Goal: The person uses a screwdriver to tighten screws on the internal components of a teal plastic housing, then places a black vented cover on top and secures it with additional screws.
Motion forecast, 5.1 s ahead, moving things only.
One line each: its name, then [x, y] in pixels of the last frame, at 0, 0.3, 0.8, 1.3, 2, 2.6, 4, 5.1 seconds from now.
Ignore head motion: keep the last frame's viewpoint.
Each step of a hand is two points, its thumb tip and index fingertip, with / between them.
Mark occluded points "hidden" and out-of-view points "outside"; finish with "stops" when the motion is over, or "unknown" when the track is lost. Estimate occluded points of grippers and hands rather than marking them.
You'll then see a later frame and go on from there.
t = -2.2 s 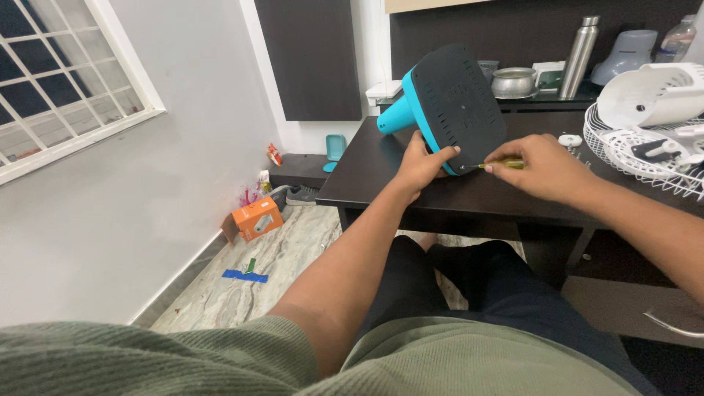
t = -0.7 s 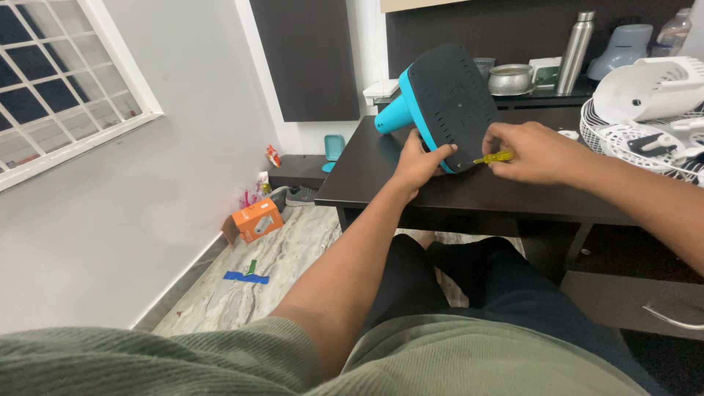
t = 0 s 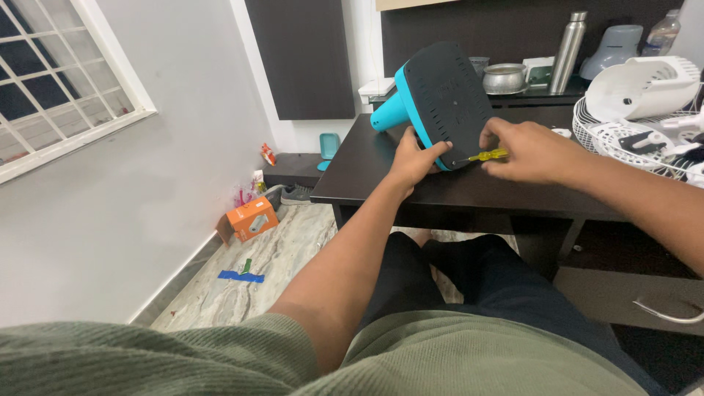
yellow screwdriver: [487, 156] [487, 158] [484, 159] [482, 163] [484, 163] [483, 168] [483, 166] [477, 171]
left hand: [450, 145]/[427, 130] [450, 144]/[429, 129] [449, 146]/[428, 131] [449, 147]/[432, 129] [451, 146]/[436, 130] [454, 144]/[436, 129] [456, 145]/[442, 135] [453, 144]/[437, 139]
right hand: [481, 169]/[488, 146] [477, 165]/[491, 158] [477, 169]/[488, 157] [474, 173]/[479, 166] [472, 170]/[477, 164] [471, 172]/[479, 166] [480, 175]/[475, 164] [476, 180]/[471, 173]

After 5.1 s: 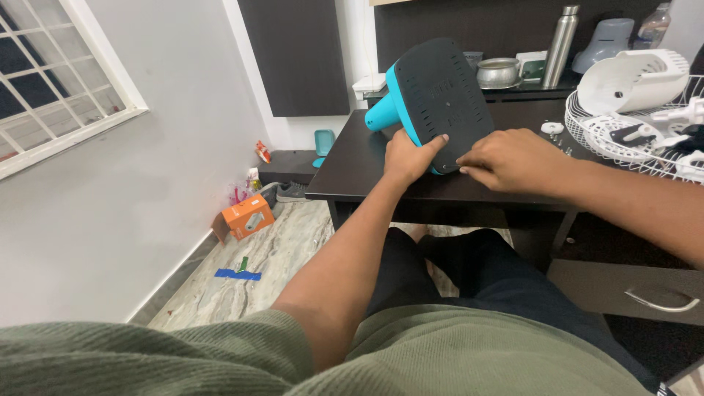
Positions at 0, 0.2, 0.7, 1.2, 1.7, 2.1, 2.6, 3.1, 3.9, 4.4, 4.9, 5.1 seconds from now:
teal fan base with black vented cover: [438, 105] [438, 105] [438, 105] [430, 103] [421, 106] [418, 106] [421, 104] [422, 105] [447, 97] stops
yellow screwdriver: [468, 166] [466, 167] [480, 164] [596, 156] [593, 158] hidden hidden hidden [609, 172] stops
small silver screw: [444, 166] [443, 167] [442, 167] hidden hidden hidden hidden hidden [415, 139] [395, 122] stops
small silver screw: hidden hidden hidden hidden hidden hidden hidden [540, 162] hidden hidden [506, 153] [482, 149]
left hand: [445, 139]/[429, 135] [444, 139]/[429, 135] [443, 138]/[429, 134] [414, 126]/[394, 124] [401, 122]/[378, 124] [403, 122]/[379, 124] [407, 130]/[380, 118] [407, 129]/[382, 116] [441, 153]/[401, 102] [424, 131]/[411, 123] [421, 131]/[414, 130] [424, 133]/[413, 131]
right hand: [467, 174]/[463, 168] [465, 173]/[460, 169] [461, 169]/[461, 166] [591, 173]/[602, 157] [595, 181]/[615, 179] [573, 160]/[580, 159] [567, 164]/[555, 156] [569, 157]/[551, 144] [510, 168]/[501, 160] [513, 166]/[506, 156] [508, 158]/[506, 150] [487, 151]/[487, 149]

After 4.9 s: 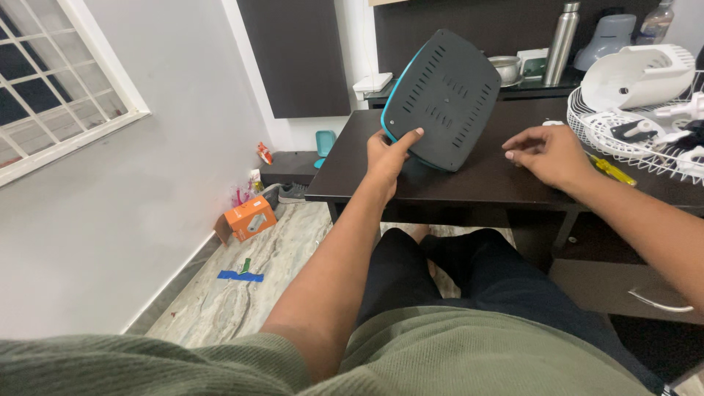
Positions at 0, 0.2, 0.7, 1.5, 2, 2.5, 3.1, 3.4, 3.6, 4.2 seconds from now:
yellow screwdriver: [611, 169] [611, 169] [611, 169] [611, 169] [611, 169] [611, 169] [611, 169] [611, 169] [603, 169] [576, 168]
small silver screw: [506, 151] [482, 148] [466, 150] [460, 161] stops
left hand: [420, 131]/[413, 129] [423, 133]/[412, 131] [427, 139]/[412, 128] [430, 138]/[416, 131] stops
right hand: [508, 156]/[506, 148] [487, 149]/[487, 147] [470, 154]/[467, 148] [464, 166]/[463, 159] [461, 166]/[461, 161] [459, 167]/[462, 164] [461, 165]/[464, 163] [486, 158]/[493, 152] [565, 165]/[580, 156] [577, 167]/[588, 161]

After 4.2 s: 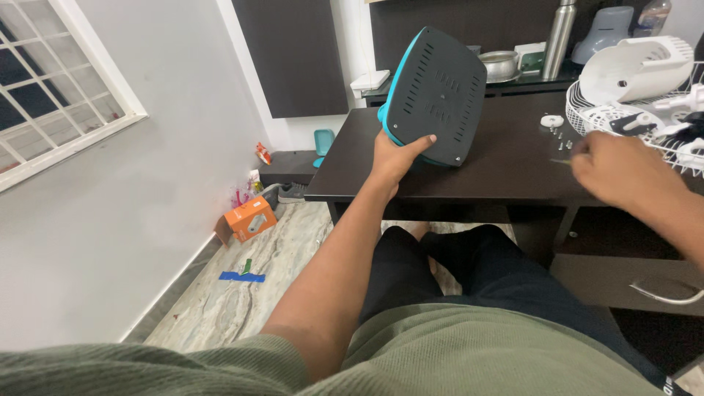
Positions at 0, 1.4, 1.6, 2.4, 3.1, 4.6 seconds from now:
yellow screwdriver: [577, 164] [483, 157] [487, 155] [489, 151] [487, 149] [485, 155]
right hand: [578, 163]/[590, 156] [485, 153]/[487, 152] [484, 165]/[483, 149] [479, 161]/[484, 153] [481, 159]/[482, 148] [483, 164]/[480, 148]

